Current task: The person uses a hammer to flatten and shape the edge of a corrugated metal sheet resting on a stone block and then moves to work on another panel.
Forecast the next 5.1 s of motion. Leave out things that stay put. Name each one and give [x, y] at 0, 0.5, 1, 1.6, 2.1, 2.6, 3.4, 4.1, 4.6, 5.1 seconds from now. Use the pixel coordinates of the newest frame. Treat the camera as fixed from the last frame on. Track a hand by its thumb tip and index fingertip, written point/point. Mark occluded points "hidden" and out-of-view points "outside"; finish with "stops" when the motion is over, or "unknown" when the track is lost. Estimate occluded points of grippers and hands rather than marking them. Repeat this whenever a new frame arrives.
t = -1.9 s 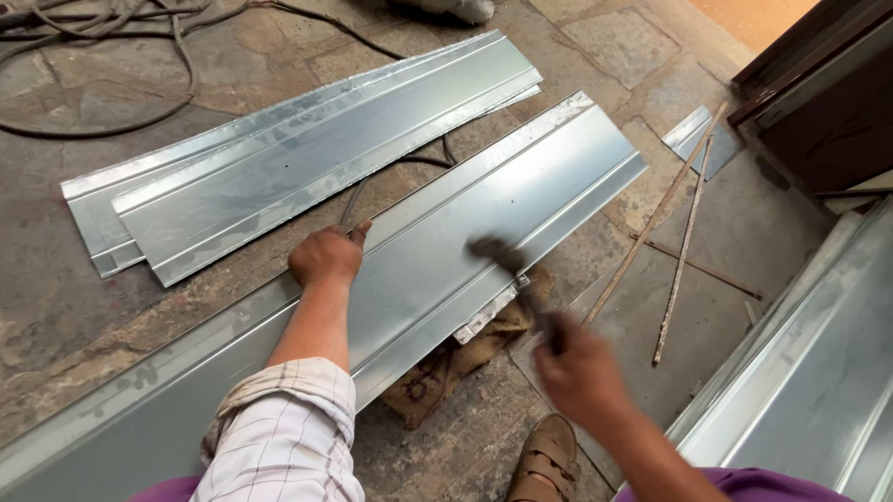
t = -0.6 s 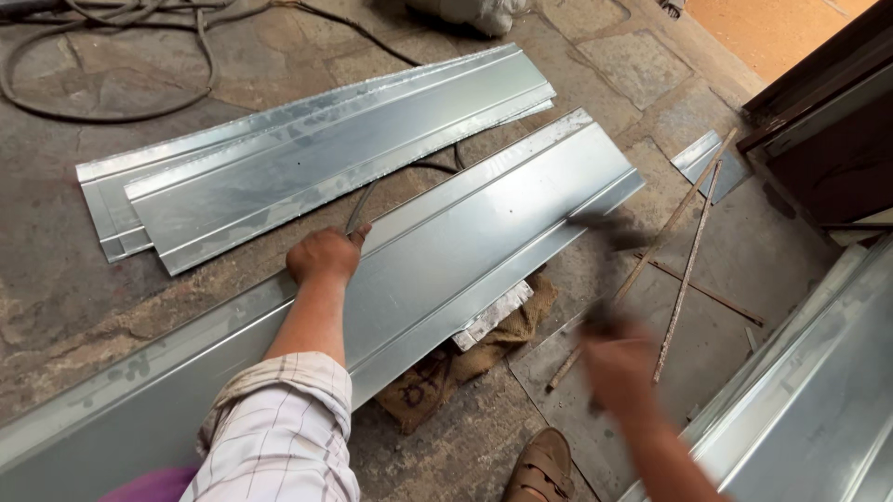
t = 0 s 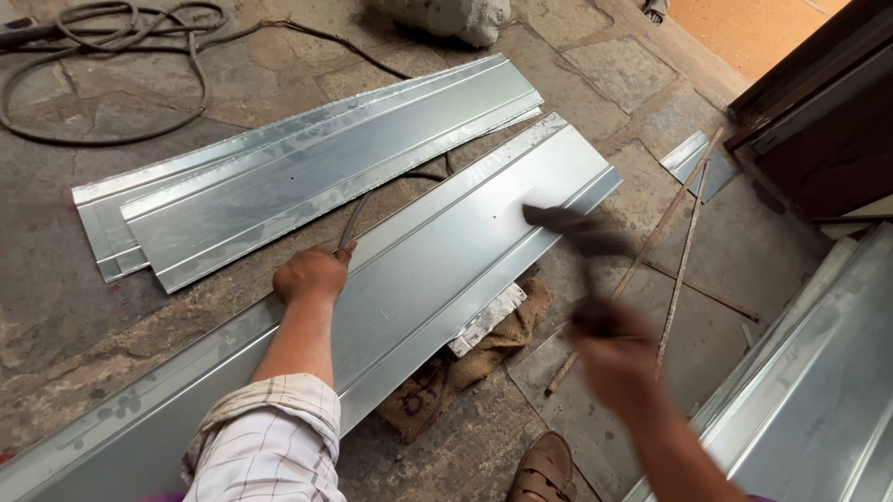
ball-peen hammer: [586, 272] [539, 307] [517, 338] [524, 330] [793, 424] outside [574, 342] [531, 315] [619, 348] [813, 391]
left hand: [353, 240]/[326, 264] [349, 244]/[320, 268] [346, 245]/[319, 269] [343, 250]/[314, 273] [339, 255]/[307, 278] [332, 259]/[302, 275] [326, 262]/[293, 281] [319, 265]/[288, 283] [303, 269]/[270, 284] [290, 281]/[257, 300]
right hand: [576, 334]/[571, 327] [542, 358]/[542, 352] [537, 359]/[530, 356] [544, 349]/[537, 352] [658, 336]/[656, 337] [765, 301]/[786, 304] [577, 349]/[578, 342] [534, 358]/[535, 345] [569, 332]/[571, 327] [683, 312]/[681, 314]

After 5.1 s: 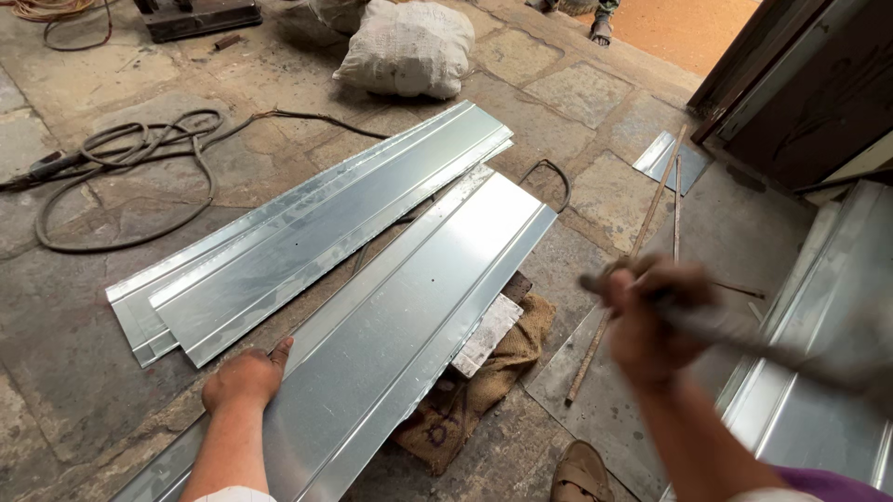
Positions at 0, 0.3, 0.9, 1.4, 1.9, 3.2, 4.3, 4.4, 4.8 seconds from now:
ball-peen hammer: [739, 339] [516, 297] [517, 301] [512, 331] [743, 262] [560, 290] [501, 347] stops
long corrugated metal sheet: [342, 370] [338, 369] [335, 376] [335, 384] [363, 357] [361, 350] [362, 356] [365, 356] [374, 361]
left hand: [287, 340]/[261, 364] [283, 340]/[256, 366] [277, 344]/[252, 368] [265, 358]/[237, 378] [334, 300]/[309, 321] [347, 278]/[326, 307] [443, 402]/[441, 344] [437, 403]/[439, 346] [441, 427]/[439, 361]
right hand: [621, 294]/[619, 296] [534, 345]/[529, 343] [524, 342]/[527, 338] [533, 348]/[532, 334] [632, 276]/[635, 260] [533, 331]/[537, 336] [529, 387]/[527, 379] stops

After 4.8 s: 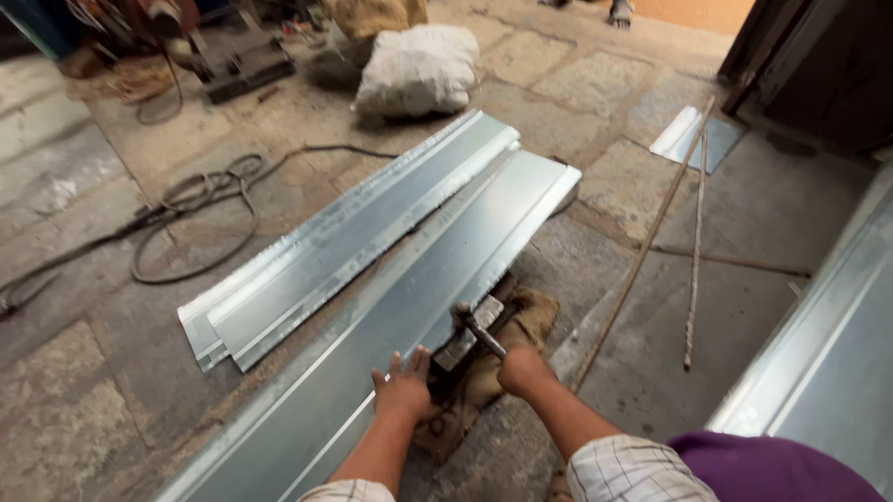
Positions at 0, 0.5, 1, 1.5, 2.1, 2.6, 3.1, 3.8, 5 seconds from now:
ball-peen hammer: [483, 335] [485, 333] [485, 309] [487, 325] [485, 298] [468, 322] [472, 322] [479, 249] [526, 224]
long corrugated metal sheet: [366, 351] [376, 335] [355, 354] [341, 368] [356, 352] [359, 348] [366, 340] [369, 337] [367, 348]
left hand: [427, 407]/[426, 349] [403, 389]/[434, 349] [413, 371]/[440, 338] [416, 358]/[419, 328] [331, 305]/[315, 323] [327, 303]/[310, 325] [323, 311]/[306, 334] [317, 318]/[298, 339] [314, 328]/[298, 340]
right hand: [512, 372]/[513, 364] [510, 372]/[512, 363] [486, 330]/[500, 334] [494, 343]/[508, 340] [495, 326]/[506, 337] [475, 346]/[485, 352] [475, 341]/[488, 344] [478, 290]/[482, 297] [500, 272]/[503, 283]

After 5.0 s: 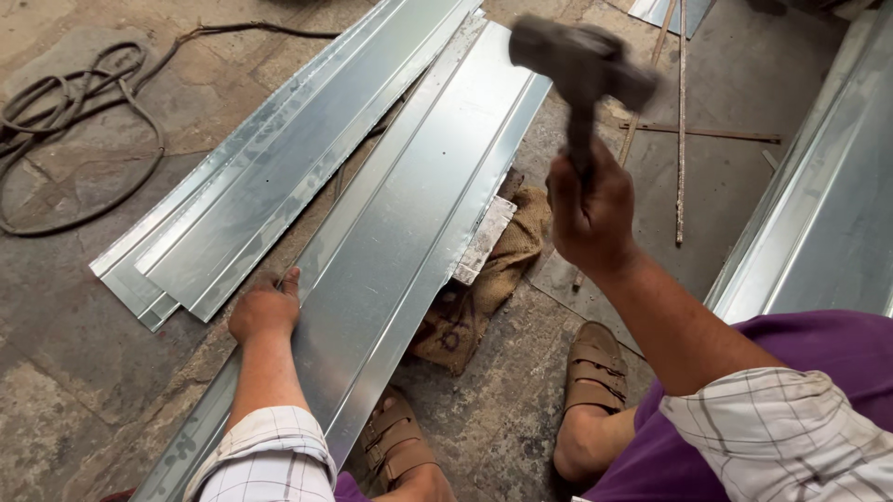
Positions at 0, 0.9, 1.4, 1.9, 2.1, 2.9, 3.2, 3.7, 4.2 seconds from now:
ball-peen hammer: [580, 112] [499, 224] [494, 230] [530, 206] [514, 177] [595, 146] [511, 181] [514, 198] [510, 214]
long corrugated metal sheet: [360, 279] [353, 281] [357, 286] [356, 284] [356, 287] [355, 295] [357, 288] [356, 295] [352, 298]
left hand: [294, 268]/[274, 282] [287, 264]/[275, 278] [288, 269]/[270, 283] [286, 272]/[269, 286] [284, 274]/[266, 289] [281, 285]/[261, 299] [280, 282]/[262, 301] [281, 287]/[263, 306] [277, 294]/[256, 311]
right hand: [549, 178]/[546, 191] [507, 239]/[515, 244] [511, 232]/[515, 237] [520, 216]/[522, 220] [518, 209]/[523, 222] [545, 181]/[550, 187] [521, 216]/[525, 232] [518, 227]/[526, 228] [525, 222]/[529, 226]

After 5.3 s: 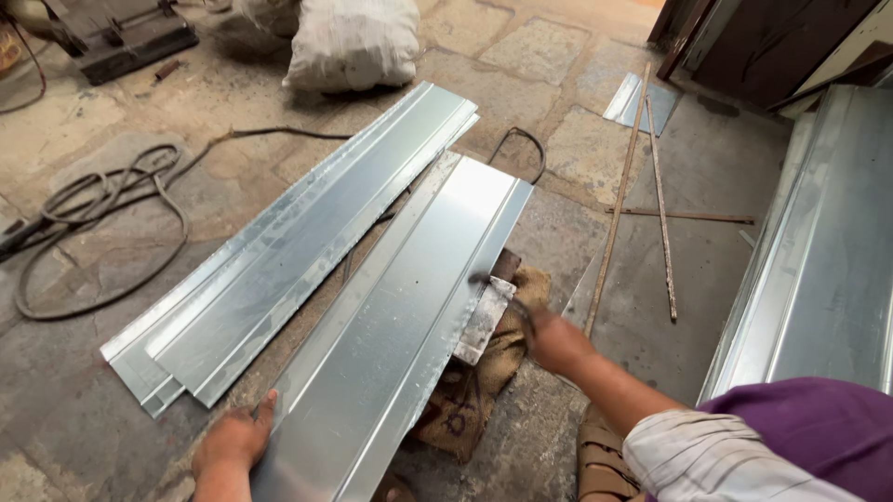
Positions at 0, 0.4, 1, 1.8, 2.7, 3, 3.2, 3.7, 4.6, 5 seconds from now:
ball-peen hammer: [513, 304] [575, 226] [605, 246] [507, 309] [520, 274] [517, 281] [517, 263] [489, 317] [635, 194] [487, 297]
long corrugated metal sheet: [353, 385] [351, 394] [348, 398] [370, 377] [341, 395] [326, 416] [327, 408] [324, 421] [317, 440] [313, 440]
left hand: [268, 394]/[247, 412] [261, 402]/[239, 422] [258, 406]/[223, 415] [315, 354]/[290, 368] [314, 304]/[293, 330] [311, 317]/[289, 346] [311, 316]/[291, 346] [308, 321]/[288, 348] [301, 342]/[282, 367] [298, 345]/[277, 367]
right hand: [519, 310]/[527, 311] [540, 263]/[537, 266] [545, 256]/[543, 265] [520, 336]/[530, 320] [525, 298]/[532, 316] [526, 300]/[539, 320] [527, 290]/[542, 315] [498, 325]/[507, 322] [619, 266]/[587, 268] [507, 319]/[518, 338]

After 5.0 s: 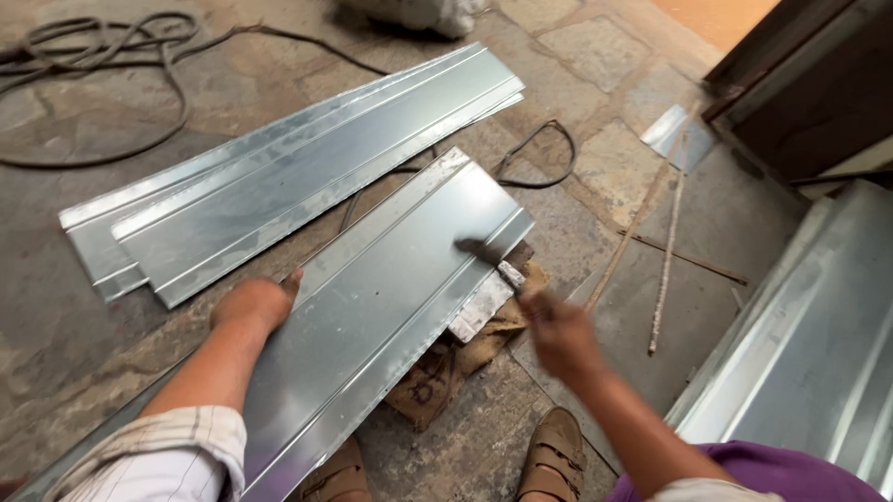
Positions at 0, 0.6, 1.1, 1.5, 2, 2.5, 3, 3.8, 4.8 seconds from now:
ball-peen hammer: [508, 273] [558, 240] [515, 273] [579, 287] [784, 308] [793, 217] [653, 176] [570, 268] [522, 277]
long corrugated metal sheet: [290, 371] [286, 386] [284, 388] [284, 391] [276, 399] [270, 401] [275, 399] [275, 399] [360, 315]
left hand: [296, 272]/[266, 289] [286, 289]/[256, 304] [282, 295]/[250, 313] [274, 301]/[242, 322] [264, 314]/[227, 330] [248, 324]/[210, 336] [236, 333]/[206, 364] [242, 336]/[205, 370] [317, 294]/[285, 307]
right hand: [524, 301]/[528, 323] [564, 274]/[550, 299] [530, 300]/[530, 320] [556, 307]/[552, 285] [620, 275]/[602, 269] [699, 265]/[648, 259] [651, 233]/[617, 258] [559, 287]/[550, 282] [524, 299]/[531, 300]

